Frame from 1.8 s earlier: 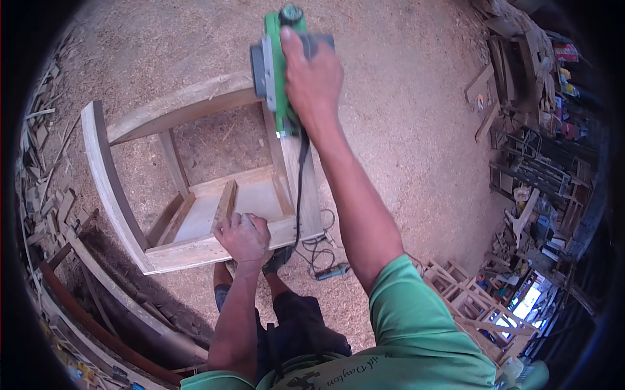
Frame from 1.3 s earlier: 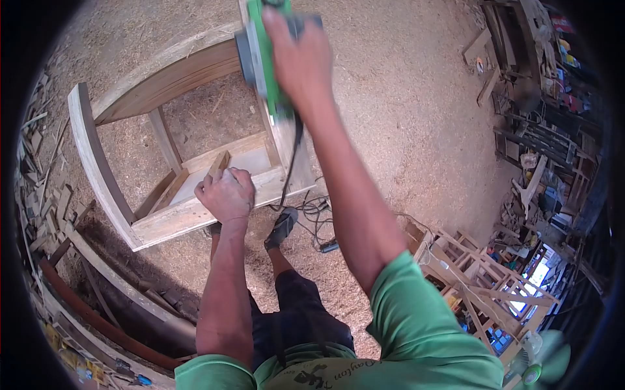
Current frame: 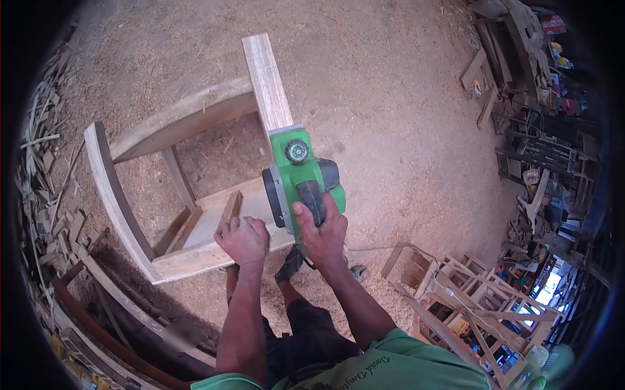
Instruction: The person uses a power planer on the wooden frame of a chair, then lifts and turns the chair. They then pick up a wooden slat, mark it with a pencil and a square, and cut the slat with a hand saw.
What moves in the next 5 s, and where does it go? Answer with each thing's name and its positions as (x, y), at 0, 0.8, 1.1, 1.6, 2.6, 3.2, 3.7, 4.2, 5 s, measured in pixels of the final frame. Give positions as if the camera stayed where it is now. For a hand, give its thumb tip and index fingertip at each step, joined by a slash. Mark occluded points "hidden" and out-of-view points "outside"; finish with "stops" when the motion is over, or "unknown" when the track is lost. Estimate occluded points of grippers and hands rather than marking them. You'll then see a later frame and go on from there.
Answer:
green power planer: (302, 181) (260, 68) (260, 51) (344, 274) (338, 349) (269, 347) outside outside outside
left hand: (250, 219)/(247, 225) (250, 219)/(247, 225) (250, 219)/(248, 227) (253, 217)/(246, 222) (186, 369)/(182, 361) outside outside outside outside
right hand: (293, 204)/(309, 201) (243, 34)/(269, 53) (242, 4)/(260, 25) (355, 288)/(357, 282) (337, 365)/(339, 363) (252, 373)/(257, 358) outside outside (182, 367)/(193, 361)

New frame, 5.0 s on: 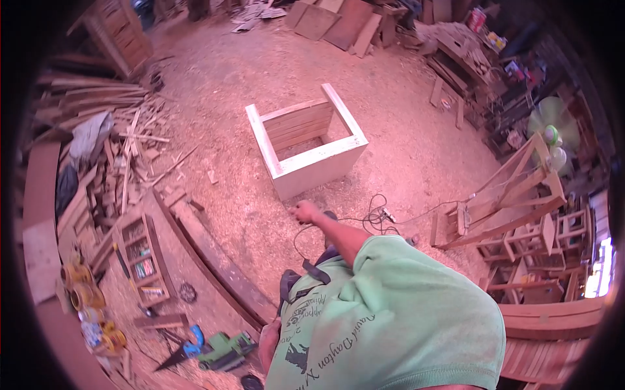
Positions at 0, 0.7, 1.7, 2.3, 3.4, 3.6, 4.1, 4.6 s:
wooden chair frame: (306, 141) (306, 141) (306, 141) (307, 135) (344, 112) (345, 107) (359, 101) (356, 106)
left hand: (277, 320)/(284, 328) (305, 251)/(310, 261) (262, 177)/(262, 185) (265, 149)/(268, 160) (312, 149)/(312, 163) (310, 137)/(311, 149) (328, 99)/(316, 97) (311, 112)/(303, 114)
right hand: (288, 209)/(295, 215) (334, 160)/(331, 162) (346, 153)/(348, 156) (347, 146)/(348, 147) (378, 92)/(383, 92) (380, 86)/(384, 90) (405, 126)/(402, 133) (389, 143)/(388, 151)

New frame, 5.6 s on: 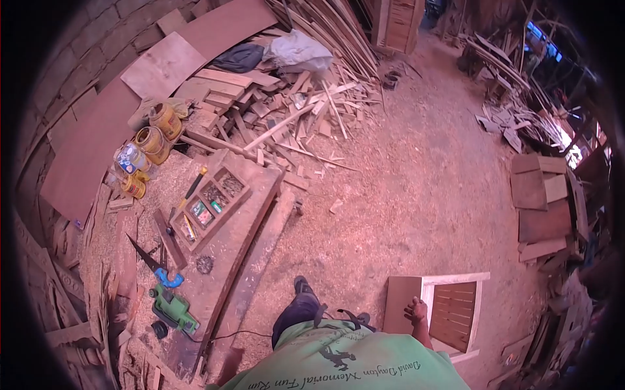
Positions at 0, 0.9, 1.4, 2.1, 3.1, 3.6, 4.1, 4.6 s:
long pale wooden slat: (293, 117) (293, 117) (286, 124) (272, 97) (201, 264) (198, 303) (268, 370) outside
left hand: (243, 349)/(243, 354) (258, 344)/(261, 348) (265, 301)/(269, 307) (223, 249)/(219, 254) (287, 360)/(289, 358) (334, 351)/(337, 354) (390, 384)/(390, 386) (424, 384)/(434, 380)
right hand: (414, 297)/(411, 299) (284, 167)/(286, 172) (253, 151)/(259, 150) (255, 117)/(251, 124) (194, 282)/(203, 298) (212, 330)/(230, 340) (221, 366)/(238, 374) outside

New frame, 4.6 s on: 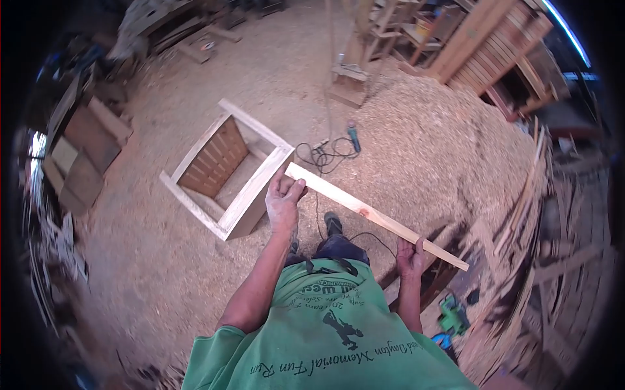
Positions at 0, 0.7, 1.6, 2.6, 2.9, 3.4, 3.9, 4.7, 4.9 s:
long pale wooden slat: (376, 216) (290, 173) (274, 165) (278, 171) (278, 172) (259, 161) (254, 157) (246, 149) (243, 150)
left hand: (301, 183)/(286, 167) (237, 239)/(233, 239) (221, 244)/(217, 244) (217, 231)/(223, 241) (222, 235)/(218, 240) (235, 215)/(225, 214) (266, 205)/(259, 203) (216, 221)/(210, 227) (213, 225)/(209, 231)
right hand: (423, 238)/(414, 231) (328, 151)/(325, 153) (282, 152)/(289, 153) (378, 94)/(365, 90) (333, 126)/(325, 129) (360, 234)/(358, 239) (352, 290)/(350, 291) (406, 378)/(409, 376) (405, 379)/(409, 377)

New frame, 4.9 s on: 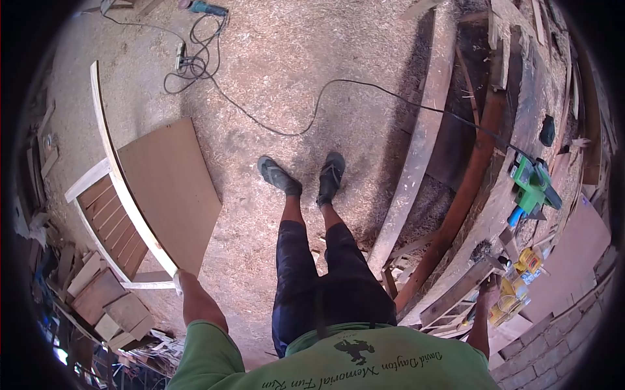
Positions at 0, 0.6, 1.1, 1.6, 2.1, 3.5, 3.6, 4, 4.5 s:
long pale wooden slat: (119, 185) (119, 180) (119, 178) (122, 187) (128, 171) stops
yellow pencil: hidden hidden hidden hidden hidden (92, 154) (105, 150) (107, 148) (96, 151)
left hand: (178, 269)/(184, 274) (180, 275)/(184, 281) (174, 222)/(171, 227) (172, 225)/(170, 231) (182, 292)/(192, 296) (182, 282)/(189, 288) stops
right hand: (487, 278)/(491, 272) (487, 278)/(490, 274) (485, 280)/(489, 276) (487, 283)/(492, 278) (489, 283)/(495, 278) (99, 156)/(91, 157) (113, 152)/(104, 154) (117, 151)/(108, 155) (101, 154)/(95, 158)

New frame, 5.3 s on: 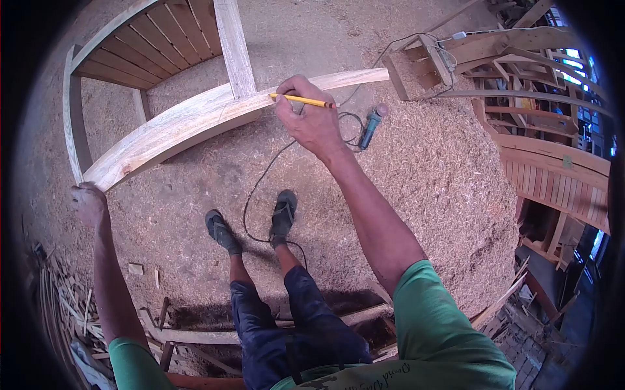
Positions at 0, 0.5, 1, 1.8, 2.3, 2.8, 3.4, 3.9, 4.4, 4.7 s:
long pale wooden slat: (232, 111) (234, 110) (236, 108) (208, 119) (206, 276) outside outside (137, 378) (128, 386) outside
yellow pencil: (301, 99) (293, 104) (293, 105) (285, 106) (311, 215) (199, 347) outside outside (113, 378) outside
left hand: (81, 183)/(74, 188) (81, 182)/(74, 187) (81, 182)/(73, 188) (82, 183)/(80, 192) (143, 305)/(135, 300) outside outside outside outside outside
right hand: (280, 100)/(284, 92) (277, 105)/(273, 96) (275, 104)/(271, 94) (275, 109)/(273, 86) (310, 220)/(299, 203) (212, 344)/(192, 348) outside (158, 388)/(146, 386) (115, 377)/(111, 378) outside

